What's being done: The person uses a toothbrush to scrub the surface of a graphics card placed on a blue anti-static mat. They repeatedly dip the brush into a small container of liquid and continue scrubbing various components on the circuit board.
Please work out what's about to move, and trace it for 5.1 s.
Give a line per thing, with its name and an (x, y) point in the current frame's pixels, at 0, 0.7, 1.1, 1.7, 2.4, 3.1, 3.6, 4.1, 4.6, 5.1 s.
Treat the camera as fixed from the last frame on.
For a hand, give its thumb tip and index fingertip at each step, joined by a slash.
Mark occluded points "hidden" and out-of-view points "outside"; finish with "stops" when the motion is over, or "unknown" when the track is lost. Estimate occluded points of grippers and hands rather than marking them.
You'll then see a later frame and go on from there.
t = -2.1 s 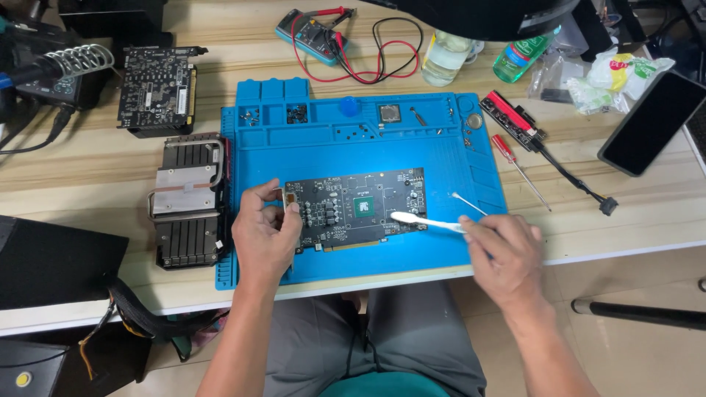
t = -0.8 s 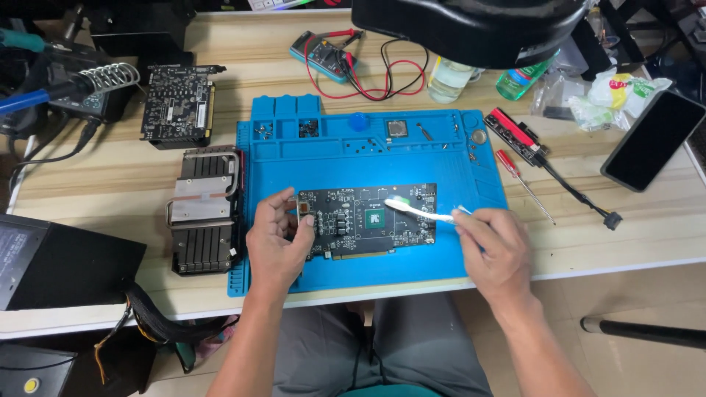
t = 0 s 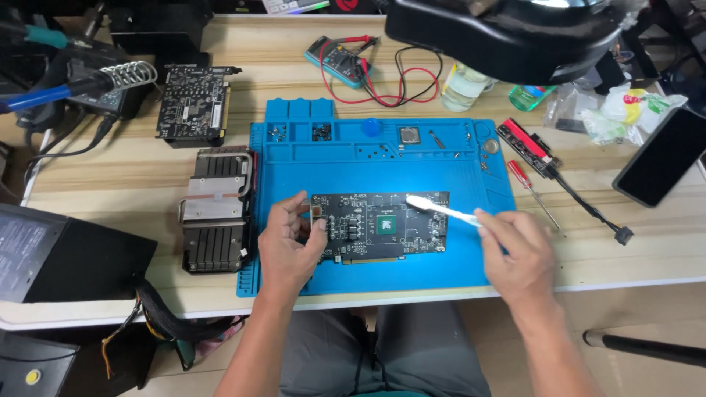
white toothbrush: (450, 212) (417, 221) (444, 159) (405, 116) (415, 115) (416, 121) (404, 119) (417, 123) (463, 209) (452, 208)
right hand: (483, 228)/(477, 217) (452, 234)/(441, 225) (479, 174)/(469, 161) (428, 117)/(429, 124) (446, 126)/(442, 119) (442, 127)/(438, 125) (423, 123)/(427, 126) (449, 136)/(444, 129) (491, 227)/(483, 215) (485, 226)/(473, 214)

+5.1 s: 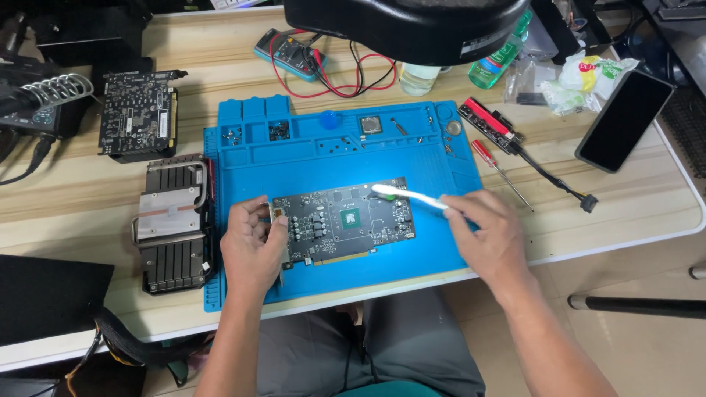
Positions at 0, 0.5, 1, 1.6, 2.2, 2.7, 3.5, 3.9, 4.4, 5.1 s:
white toothbrush: (418, 197) (414, 219) (409, 214) (407, 222) (411, 203) (406, 226) (419, 241) (413, 239) (426, 242) (398, 251)
right hand: (452, 212)/(439, 201) (450, 227)/(436, 220) (443, 223)/(433, 216) (436, 234)/(429, 226) (441, 219)/(434, 208) (436, 239)/(427, 230) (452, 253)/(443, 244) (447, 250)/(438, 240) (457, 257)/(452, 248) (434, 261)/(426, 252)

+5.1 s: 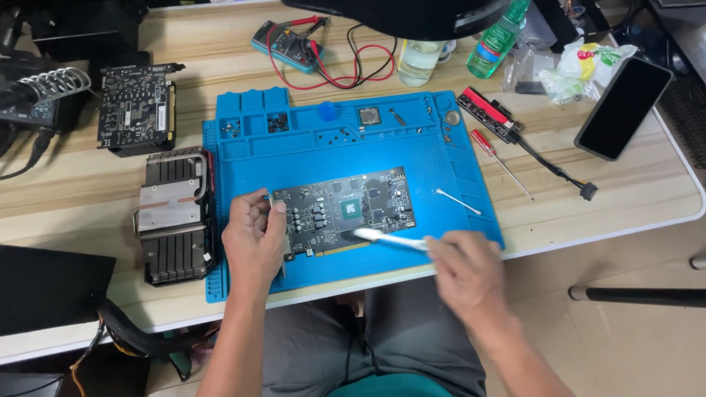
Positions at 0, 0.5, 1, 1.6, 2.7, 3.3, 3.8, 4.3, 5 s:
white toothbrush: (399, 240) (394, 241) (384, 233) (393, 236) (437, 230) (458, 223) (455, 200) (440, 204) (453, 197)
right hand: (436, 250)/(428, 241) (432, 252)/(422, 246) (422, 242)/(409, 236) (432, 245)/(419, 237) (473, 243)/(466, 235) (492, 234)/(483, 225) (488, 210)/(481, 201) (471, 217)/(467, 207) (482, 212)/(477, 203)

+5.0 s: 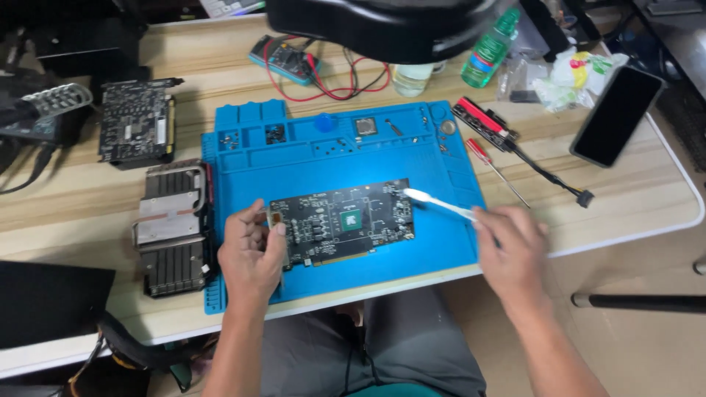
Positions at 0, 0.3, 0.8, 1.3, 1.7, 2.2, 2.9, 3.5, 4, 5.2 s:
white toothbrush: (448, 206) (472, 219) (415, 196) (411, 188) (401, 197) (379, 201) (427, 202) (456, 213) (483, 184) (484, 192)
bare graphics card with green chip: (342, 223) (343, 224) (341, 225) (341, 224) (344, 223) (344, 223) (342, 224) (323, 216) (323, 219) (336, 215)
left hand: (274, 230)/(255, 205) (280, 231)/(257, 205) (272, 219)/(262, 204) (273, 218)/(260, 203) (276, 219)/(261, 199) (278, 220)/(262, 200) (271, 226)/(257, 201) (252, 220)/(237, 200) (254, 218)/(239, 200) (271, 216)/(252, 191)
right hand: (477, 221)/(472, 212) (499, 239)/(498, 228) (449, 215)/(445, 208) (443, 209)/(437, 199) (435, 214)/(426, 205) (416, 213)/(402, 205) (454, 223)/(451, 208) (469, 226)/(471, 219) (497, 204)/(499, 205) (490, 208)/(496, 206)

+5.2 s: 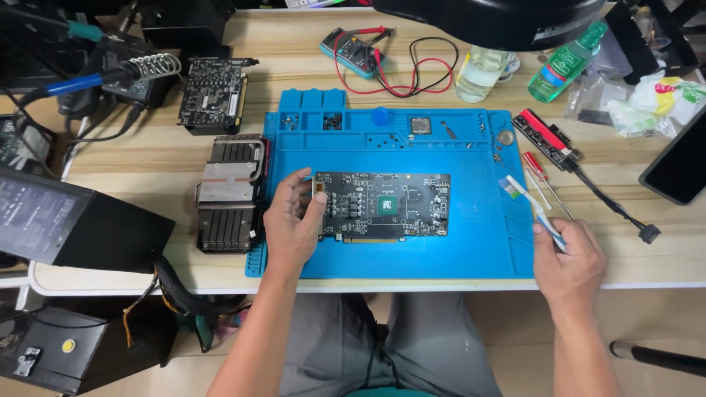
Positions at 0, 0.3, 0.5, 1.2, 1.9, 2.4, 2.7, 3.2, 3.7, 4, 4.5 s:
white toothbrush: (536, 208) (526, 213) (528, 215) (431, 109) (415, 107) (414, 107) (440, 133) (464, 184) (455, 191) (443, 143) (415, 106)
right hand: (540, 227)/(547, 226) (530, 228)/(539, 224) (527, 231)/(538, 227) (459, 118)/(454, 113) (435, 108)/(440, 112) (437, 105)/(435, 106) (475, 142)/(470, 134) (500, 197)/(490, 186) (491, 201)/(478, 194) (476, 155)/(469, 144) (434, 111)/(435, 107)

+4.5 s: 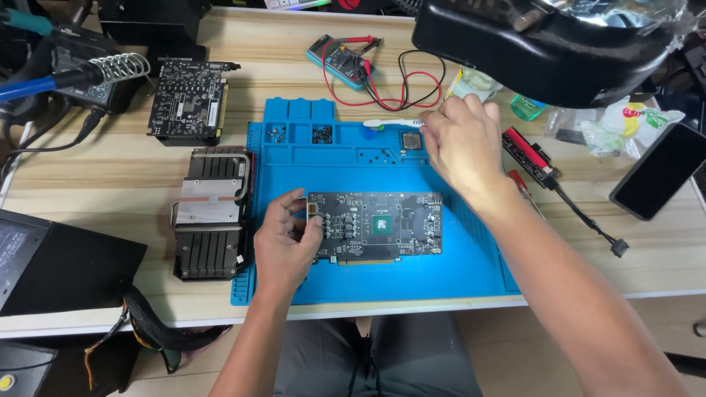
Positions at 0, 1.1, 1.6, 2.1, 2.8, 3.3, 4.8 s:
white toothbrush: (404, 122) (425, 193) (425, 205) (427, 204) (431, 183) (406, 120) (429, 193)
right hand: (423, 128)/(424, 124) (460, 197)/(450, 190) (459, 212)/(451, 206) (462, 215)/(454, 206) (464, 197)/(458, 189) (425, 128)/(427, 123) (462, 203)/(451, 194)

